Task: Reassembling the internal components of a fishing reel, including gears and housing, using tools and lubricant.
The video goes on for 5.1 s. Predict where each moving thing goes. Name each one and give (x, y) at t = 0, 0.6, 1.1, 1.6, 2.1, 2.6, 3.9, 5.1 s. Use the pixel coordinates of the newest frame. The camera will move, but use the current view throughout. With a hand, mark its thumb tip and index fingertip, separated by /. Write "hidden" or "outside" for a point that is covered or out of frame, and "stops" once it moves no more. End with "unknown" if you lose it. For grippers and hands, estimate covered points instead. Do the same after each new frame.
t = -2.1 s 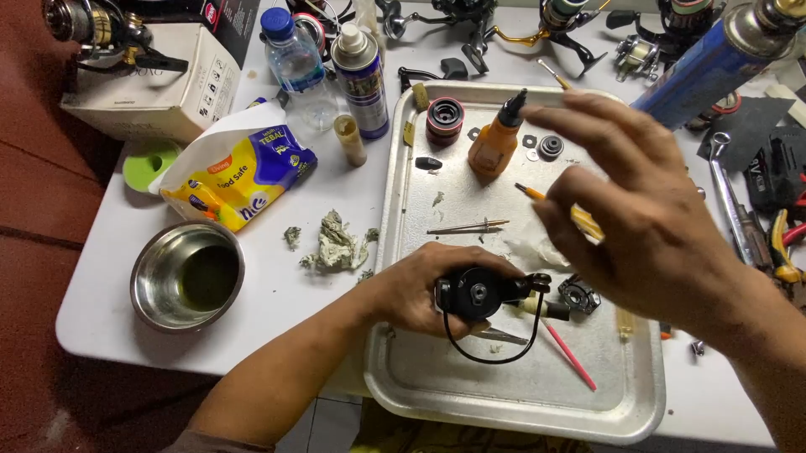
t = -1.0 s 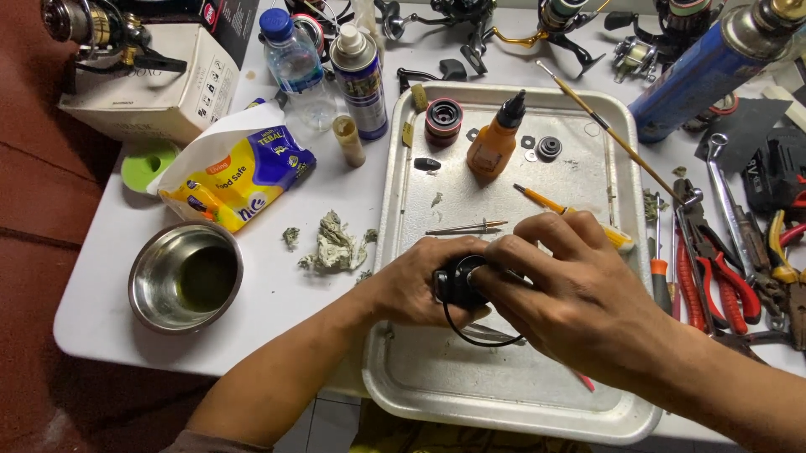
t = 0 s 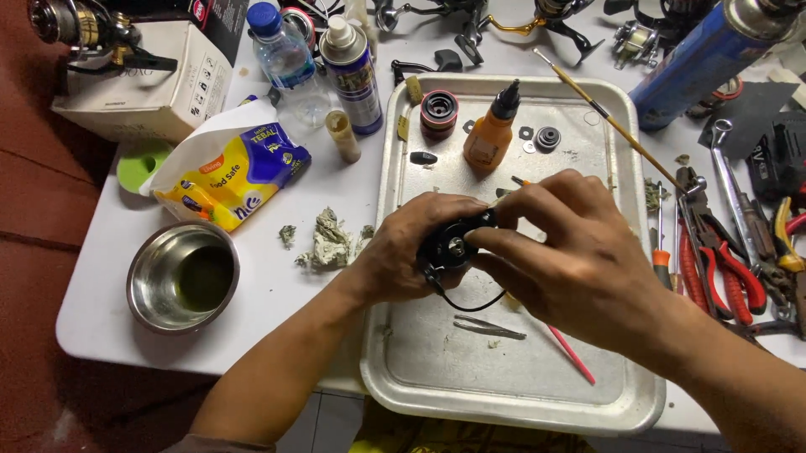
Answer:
black spinning fishing reel: (453, 247) (435, 223) (379, 181) (392, 194) (402, 208) (381, 190) (419, 213) (407, 201)
left hand: (468, 259)/(478, 206) (458, 233)/(445, 178) (413, 191)/(377, 132) (428, 197)/(391, 136) (436, 210)/(407, 151) (411, 197)/(375, 136) (447, 218)/(429, 160) (434, 203)/(410, 151)
right hand: (471, 257)/(472, 235) (548, 208)/(552, 217) (490, 214)/(486, 206) (449, 240)/(447, 234) (442, 232)/(447, 232) (495, 232)/(489, 221) (453, 264)/(452, 258) (558, 208)/(562, 203)

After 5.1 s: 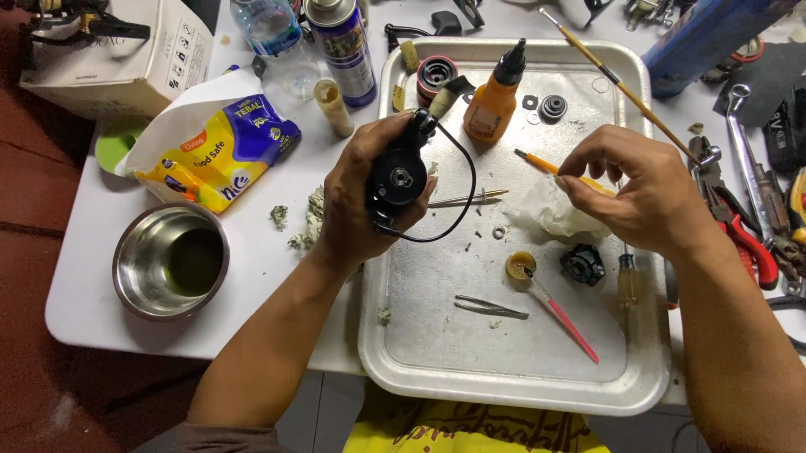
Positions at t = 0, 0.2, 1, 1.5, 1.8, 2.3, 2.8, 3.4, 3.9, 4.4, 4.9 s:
black spinning fishing reel: (401, 177) (404, 181) (450, 216) (449, 216) (450, 218) (456, 226) (464, 246) (458, 227) (448, 219) (446, 212) (426, 190)
tiny metal screw: (555, 177) (550, 179) (472, 227) (461, 220) hidden hidden hidden hidden hidden hidden hidden
left hand: (429, 179)/(402, 122) (433, 182)/(406, 125) (465, 219)/(463, 163) (466, 217)/(463, 165) (465, 213)/(465, 164) (467, 230)/(478, 173) (482, 255)/(493, 204) (472, 230)/(471, 175) (466, 222)/(451, 165) (470, 215)/(449, 158) (454, 200)/(430, 133)
right hand: (563, 182)/(566, 176) (556, 186)/(561, 178) (474, 230)/(484, 222) (470, 215)/(472, 213) (470, 215)/(473, 211) (483, 216)/(480, 209) (499, 211)/(485, 208) (474, 229)/(519, 145) (467, 223)/(508, 121) (499, 214)/(519, 172) (590, 231)/(590, 187)

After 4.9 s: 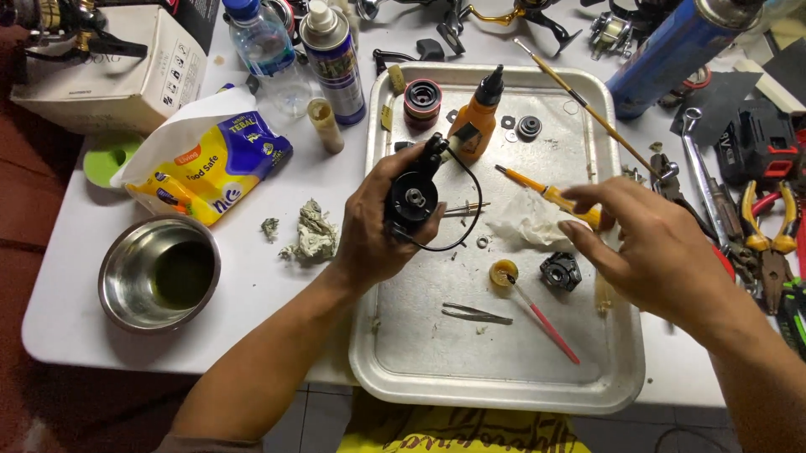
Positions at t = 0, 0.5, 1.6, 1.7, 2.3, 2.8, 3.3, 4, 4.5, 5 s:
black spinning fishing reel: (414, 199) (430, 217) (451, 283) (450, 286) (449, 291) (451, 289) (455, 280) (456, 264) stops
yellow-orange screwdriver: (563, 201) (550, 189) hidden hidden hidden hidden hidden (497, 282) stops
left hand: (440, 208)/(418, 147) (453, 223)/(441, 169) (447, 316)/(495, 266) (443, 317)/(498, 272) (443, 328)/(498, 286) (442, 321)/(498, 285) (457, 318)/(497, 259) (465, 266)/(489, 219) (466, 256)/(486, 209) (463, 247)/(486, 213)
right hand: (565, 237)/(564, 198) (539, 200)/(548, 184) (542, 332)/(468, 287) (544, 338)/(469, 288) (540, 334)/(460, 305) (530, 339)/(459, 301) (537, 335)/(475, 290) (526, 302)/(472, 276) (515, 298)/(494, 278) (502, 293)/(532, 296)

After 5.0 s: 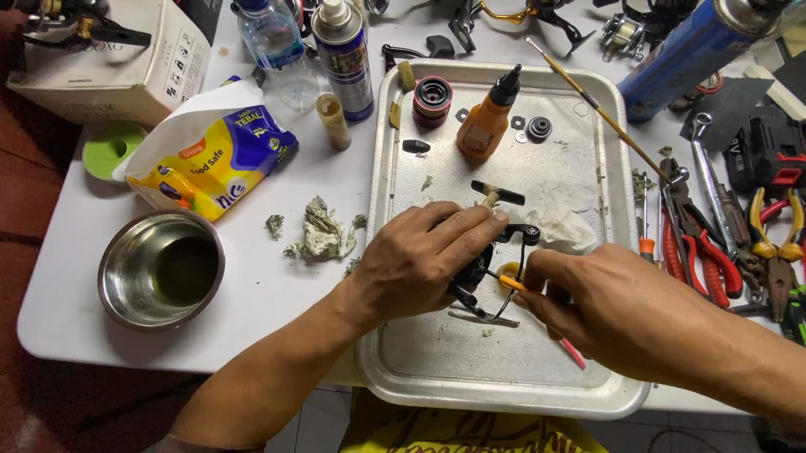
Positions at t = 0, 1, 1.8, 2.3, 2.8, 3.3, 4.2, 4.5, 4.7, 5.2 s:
black spinning fishing reel: (474, 267) (474, 267) (478, 270) (454, 249) (447, 241) (442, 221) (466, 284) stops
yellow-orange screwdriver: (519, 287) (532, 289) (505, 282) (659, 201) (660, 240) (591, 251) (591, 277) (595, 285) (590, 282) (587, 284)
left hand: (476, 251)/(502, 216) (475, 247)/(503, 216) (472, 248)/(506, 223) (473, 262)/(483, 206) (472, 255)/(477, 197) (470, 249)/(459, 179) (467, 323)/(507, 275) (464, 318)/(504, 274) (458, 316)/(507, 276) (465, 317)/(507, 281)
right hand: (514, 297)/(544, 301) (506, 300)/(533, 279) (505, 284)/(537, 294) (632, 212)/(590, 185) (645, 249)/(614, 185) (588, 277)/(574, 230) (635, 295)/(625, 263) (627, 295)/(629, 276) (619, 294)/(619, 271) (623, 297)/(616, 277)

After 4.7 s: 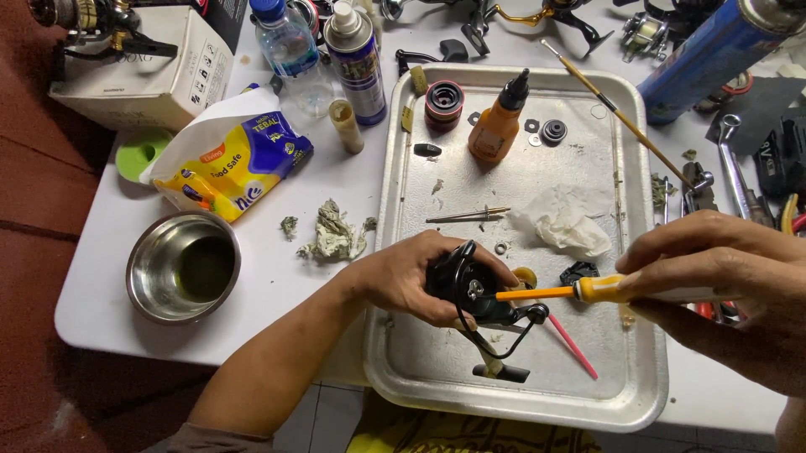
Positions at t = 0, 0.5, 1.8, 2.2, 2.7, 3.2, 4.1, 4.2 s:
black spinning fishing reel: (470, 287) (469, 289) (465, 275) (463, 277) (467, 279) (464, 270) stops
yellow-orange screwdriver: (596, 289) (583, 295) (571, 270) (580, 270) (607, 295) (627, 288) (612, 283) (614, 281)
left hand: (461, 320)/(512, 281) (466, 321)/(511, 287) (468, 303)/(497, 280) (462, 312)/(497, 279) (468, 315)/(504, 278) (473, 310)/(499, 253) (478, 303)/(494, 255) (475, 299)/(492, 250)
right hand: (626, 303)/(625, 279) (629, 306)/(622, 286) (656, 284)/(641, 223) (670, 273)/(668, 231) (659, 329)/(703, 304) (685, 340)/(696, 262) (638, 277)/(665, 269) (634, 276)/(651, 260)

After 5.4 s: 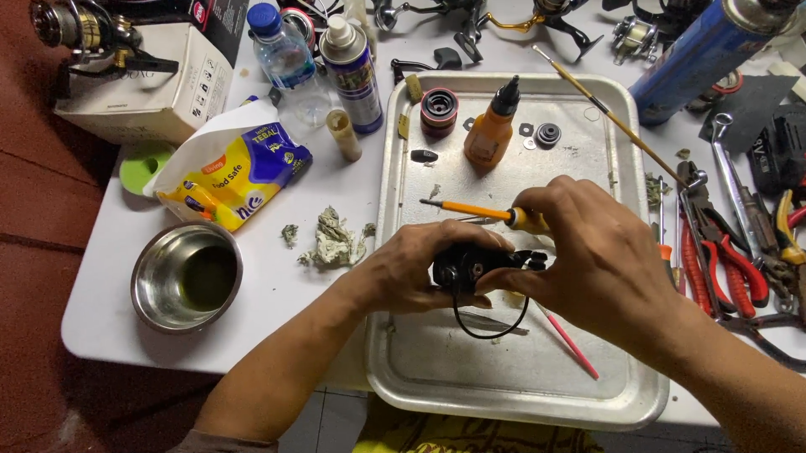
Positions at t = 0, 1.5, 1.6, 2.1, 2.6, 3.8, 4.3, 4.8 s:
black spinning fishing reel: (470, 269) (424, 206) (427, 207) (393, 181) (404, 210) (451, 240) (456, 255) (457, 256)
yellow-orange screwdriver: (523, 219) (589, 217) (591, 218) (575, 257) stops
thin metal reel shaft: (474, 220) (474, 220) (474, 220) (474, 220) (490, 195) (441, 232) (450, 243) (466, 246)
left hand: (484, 307)/(496, 240) (453, 234)/(442, 171) (454, 233)/(442, 171) (423, 203)/(403, 154) (428, 236)/(412, 180) (465, 273)/(470, 213) (465, 293)/(478, 232) (467, 293)/(482, 234)
right hand: (481, 285)/(529, 208) (567, 217)/(590, 205) (567, 216)/(588, 200) (538, 222)/(542, 202) (528, 208)/(525, 195) (524, 208)/(519, 195) (514, 214)/(496, 204) (530, 231)/(516, 222)

